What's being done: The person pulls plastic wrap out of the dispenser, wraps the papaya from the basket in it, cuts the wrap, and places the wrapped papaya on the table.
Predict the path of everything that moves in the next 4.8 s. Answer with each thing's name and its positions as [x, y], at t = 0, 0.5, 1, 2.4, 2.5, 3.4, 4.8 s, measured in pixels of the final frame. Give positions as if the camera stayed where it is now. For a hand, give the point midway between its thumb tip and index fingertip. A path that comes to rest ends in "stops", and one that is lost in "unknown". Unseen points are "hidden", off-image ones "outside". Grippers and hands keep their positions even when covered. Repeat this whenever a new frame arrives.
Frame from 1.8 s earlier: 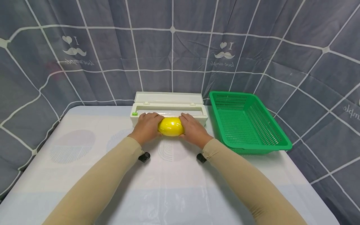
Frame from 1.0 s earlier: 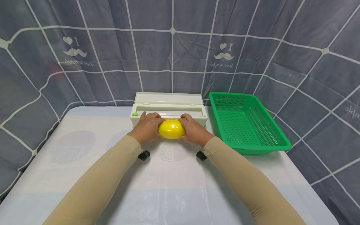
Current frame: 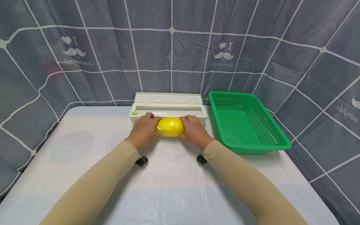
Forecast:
left hand: [159, 128] [159, 128] [158, 130] [160, 127] [161, 127] [150, 119] [133, 109]

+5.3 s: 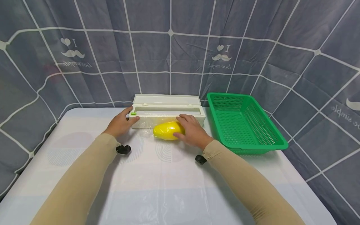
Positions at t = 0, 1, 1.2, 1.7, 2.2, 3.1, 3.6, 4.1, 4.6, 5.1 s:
clear plastic wrap sheet: [165, 124] [152, 130] stops
small green slide cutter: [133, 114] [133, 114] [133, 114] [133, 114] [134, 115] [133, 115] [136, 115] [140, 115] [146, 115] [154, 115]
right hand: [173, 126] [156, 116] [150, 113] [135, 112] [132, 114] [130, 115] [133, 116] [137, 115] [143, 115] [152, 115]

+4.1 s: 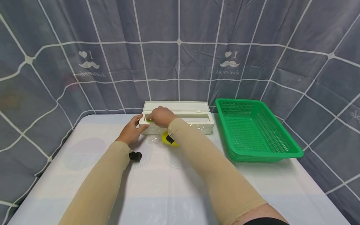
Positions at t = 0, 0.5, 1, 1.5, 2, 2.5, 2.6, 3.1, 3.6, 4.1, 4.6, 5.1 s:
clear plastic wrap sheet: [160, 133] [160, 133] [160, 133] [160, 133] [160, 133] [160, 133] [160, 133] [160, 133] [160, 133] [160, 133] [174, 131] [173, 133]
small green slide cutter: [149, 121] [155, 120] [163, 121] [172, 120] [176, 121] [183, 121] [187, 121] [206, 121] hidden hidden hidden hidden
right hand: [147, 120] [153, 120] [161, 121] [170, 121] [174, 121] [181, 121] [186, 121] [203, 120] [211, 116] [202, 123] stops

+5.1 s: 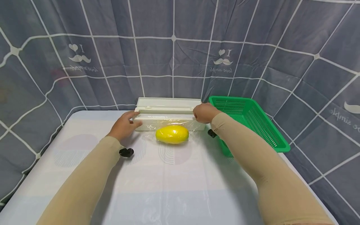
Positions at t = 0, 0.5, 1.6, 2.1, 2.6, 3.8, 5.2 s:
yellow papaya: [173, 134] [173, 134] [173, 134] [173, 134] [170, 143] [173, 144] [173, 145]
clear plastic wrap sheet: [171, 128] [171, 129] [171, 138] [167, 139] [171, 140] [174, 143] [172, 144]
left hand: [138, 117] [139, 121] [138, 135] [137, 137] [154, 136] [160, 148] [163, 143]
right hand: [196, 119] [198, 119] [198, 131] [181, 134] [180, 135] [186, 146] [176, 138]

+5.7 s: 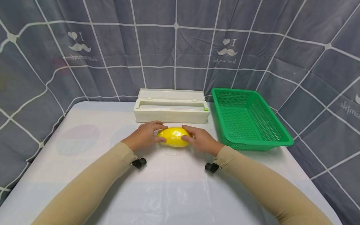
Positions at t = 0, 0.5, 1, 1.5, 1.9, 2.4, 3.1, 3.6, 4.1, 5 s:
yellow papaya: [174, 137] [175, 138] [174, 139] [174, 138] [174, 139] [174, 139] [174, 142] [175, 142] [174, 144] [175, 145]
clear plastic wrap sheet: [174, 136] [175, 137] [174, 138] [174, 137] [174, 138] [174, 138] [174, 142] [175, 142] [176, 144] [178, 148]
right hand: [179, 132] [181, 135] [181, 136] [182, 134] [185, 133] [182, 135] [181, 138] [181, 141] stops

